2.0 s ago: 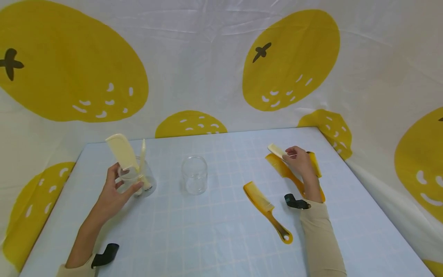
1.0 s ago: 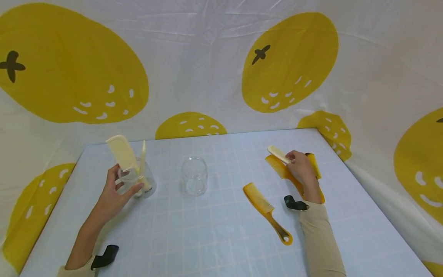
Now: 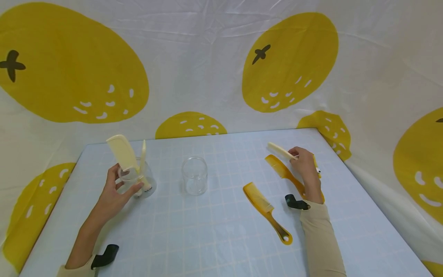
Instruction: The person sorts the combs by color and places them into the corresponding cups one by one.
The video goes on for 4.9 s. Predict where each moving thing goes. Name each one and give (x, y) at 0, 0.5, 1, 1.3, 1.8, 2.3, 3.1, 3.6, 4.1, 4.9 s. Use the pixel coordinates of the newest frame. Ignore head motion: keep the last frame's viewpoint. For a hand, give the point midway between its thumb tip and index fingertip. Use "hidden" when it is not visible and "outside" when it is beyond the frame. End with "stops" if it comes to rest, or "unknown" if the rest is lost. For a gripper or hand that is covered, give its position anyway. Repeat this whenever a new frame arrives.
cream plastic comb: (287, 154) (287, 149) (281, 143) (278, 142) (270, 142) (260, 143) (234, 155) (213, 163) (197, 159) (169, 154)
right hand: (292, 157) (287, 150) (284, 146) (281, 144) (271, 145) (261, 147) (234, 161) (212, 168) (196, 164) (165, 156)

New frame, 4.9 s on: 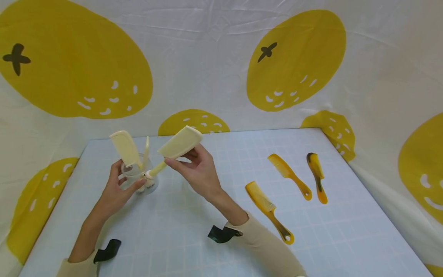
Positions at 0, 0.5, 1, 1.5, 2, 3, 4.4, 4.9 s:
cream plastic comb: (172, 152) (157, 148) (142, 149) (142, 145) (139, 146) (126, 162) (132, 167) (132, 167)
right hand: (169, 155) (153, 151) (140, 149) (140, 147) (138, 149) (129, 168) (152, 178) (162, 181)

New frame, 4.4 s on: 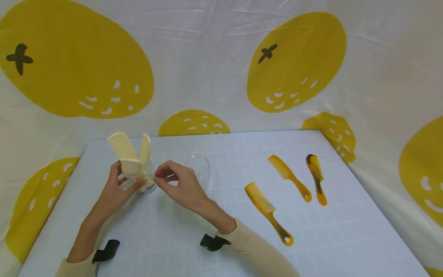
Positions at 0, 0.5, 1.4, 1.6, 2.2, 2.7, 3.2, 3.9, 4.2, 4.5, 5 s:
large amber comb with dark-streaked handle: (267, 212) (267, 212) (267, 212) (267, 212) (267, 212) (267, 212) (265, 211) (262, 205) (262, 205) (262, 206) (259, 204)
left hand: (131, 170) (128, 173) (142, 198) (153, 197) (176, 187) (186, 177) (193, 173) stops
right hand: (152, 179) (162, 182) (187, 187) (193, 188) (218, 188) (236, 185) (248, 192) (259, 206) (260, 207) (261, 210) (263, 209)

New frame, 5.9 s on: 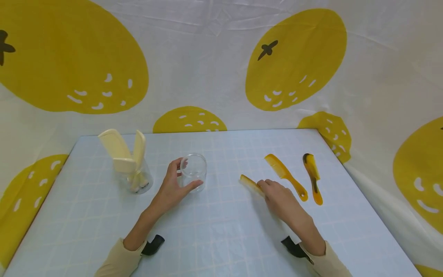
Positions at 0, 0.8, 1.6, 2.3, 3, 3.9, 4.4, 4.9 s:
large amber comb with dark-streaked handle: (261, 192) (252, 172) (238, 152) (219, 138) (210, 138) (201, 151) (199, 156) (196, 156)
right hand: (262, 193) (252, 174) (238, 153) (219, 139) (210, 142) (201, 151) (199, 158) (203, 157)

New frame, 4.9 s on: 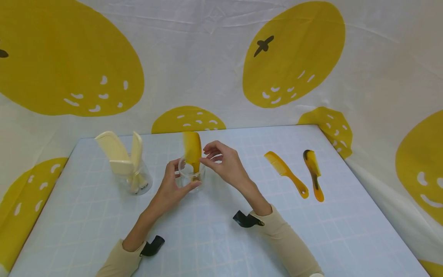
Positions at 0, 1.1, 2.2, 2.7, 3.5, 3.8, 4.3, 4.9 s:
right hand: (201, 157) (238, 142) (266, 144) (273, 149) (278, 159) (278, 160) (280, 163) (281, 165)

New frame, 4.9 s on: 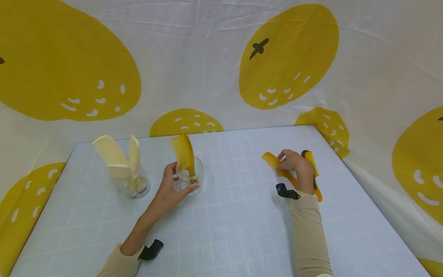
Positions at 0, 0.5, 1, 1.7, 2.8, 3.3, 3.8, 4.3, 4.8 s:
plain amber comb: (283, 172) (280, 170) (276, 164) (271, 158) (254, 147) (244, 141) (237, 134) (223, 135) (196, 154)
right hand: (279, 165) (277, 163) (274, 157) (271, 150) (257, 141) (249, 137) (245, 129) (230, 132) (201, 153)

